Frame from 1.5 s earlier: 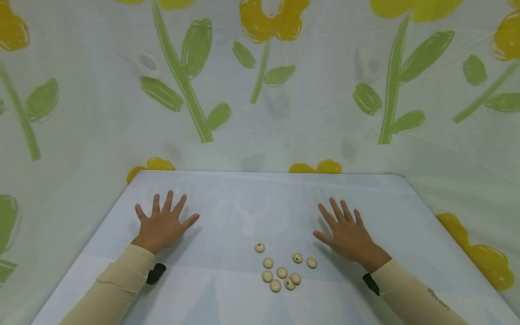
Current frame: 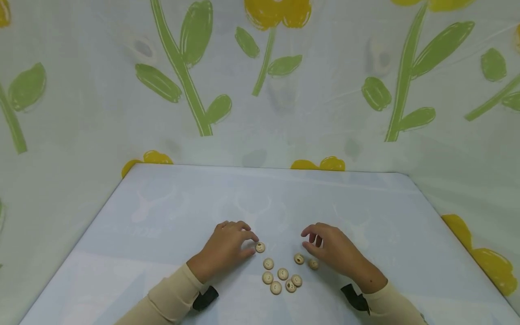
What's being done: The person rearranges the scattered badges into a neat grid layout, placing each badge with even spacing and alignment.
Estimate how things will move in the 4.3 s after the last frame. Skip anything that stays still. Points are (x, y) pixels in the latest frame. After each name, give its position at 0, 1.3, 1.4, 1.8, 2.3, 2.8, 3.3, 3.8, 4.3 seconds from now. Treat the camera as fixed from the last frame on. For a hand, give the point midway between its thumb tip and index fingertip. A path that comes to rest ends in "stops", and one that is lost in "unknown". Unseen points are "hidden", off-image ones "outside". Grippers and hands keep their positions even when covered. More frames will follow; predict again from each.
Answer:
right hand: (301, 243) (296, 250) (296, 251) (296, 253) (296, 254) (296, 257) (298, 260) stops

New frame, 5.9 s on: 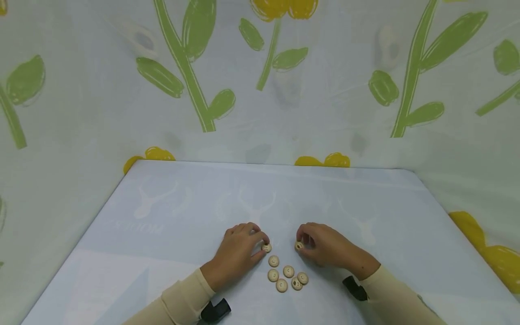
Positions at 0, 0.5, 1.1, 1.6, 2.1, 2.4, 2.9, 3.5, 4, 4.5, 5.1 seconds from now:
round wooden badge with dark mark: (299, 246) (293, 237) (289, 234) stops
right hand: (296, 249) (290, 241) (287, 237) (286, 236) (286, 235) (287, 236) (291, 239) (295, 245) (293, 259) (286, 270) (286, 275)

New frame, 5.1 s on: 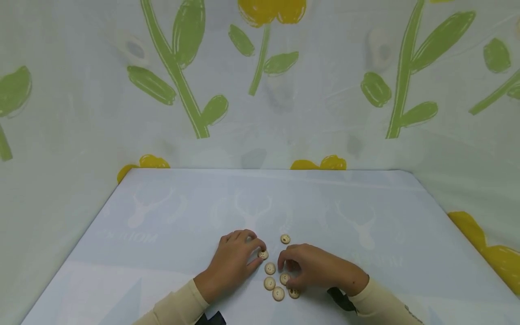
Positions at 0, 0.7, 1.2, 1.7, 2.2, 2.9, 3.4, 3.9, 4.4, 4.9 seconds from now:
round wooden badge: (284, 279) (284, 278) (285, 278) (285, 278) (285, 274) (284, 267) (285, 259) (287, 250) (290, 245) (293, 242)
right hand: (281, 282) (282, 282) (282, 282) (282, 282) (282, 279) (281, 272) (283, 265) (285, 254) (287, 249) (291, 246)

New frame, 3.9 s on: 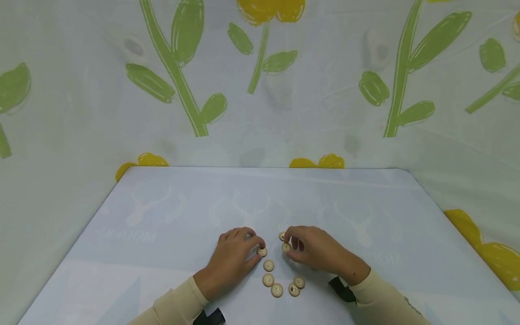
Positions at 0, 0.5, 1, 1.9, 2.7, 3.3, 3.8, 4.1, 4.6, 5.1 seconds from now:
round wooden badge: (286, 247) (288, 242) (292, 240) (295, 239) stops
right hand: (283, 252) (286, 247) (290, 244) (293, 243) (294, 241) (294, 240) (294, 240) (294, 239) (298, 247) (308, 256)

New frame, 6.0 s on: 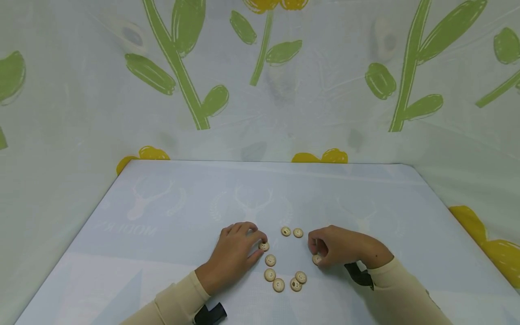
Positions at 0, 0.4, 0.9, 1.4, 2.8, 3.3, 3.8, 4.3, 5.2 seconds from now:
round wooden badge: (317, 259) (316, 259) (316, 258) (315, 256) (312, 239) (312, 236) stops
right hand: (316, 261) (315, 261) (315, 260) (314, 257) (309, 242) (309, 239) stops

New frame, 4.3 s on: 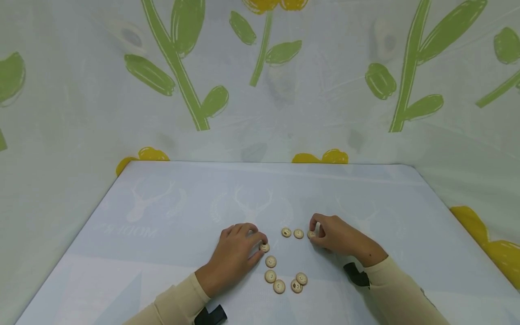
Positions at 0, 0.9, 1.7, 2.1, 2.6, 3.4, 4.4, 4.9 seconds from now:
right hand: (309, 238) (310, 238) (305, 243) (303, 257) (301, 274) (298, 280) stops

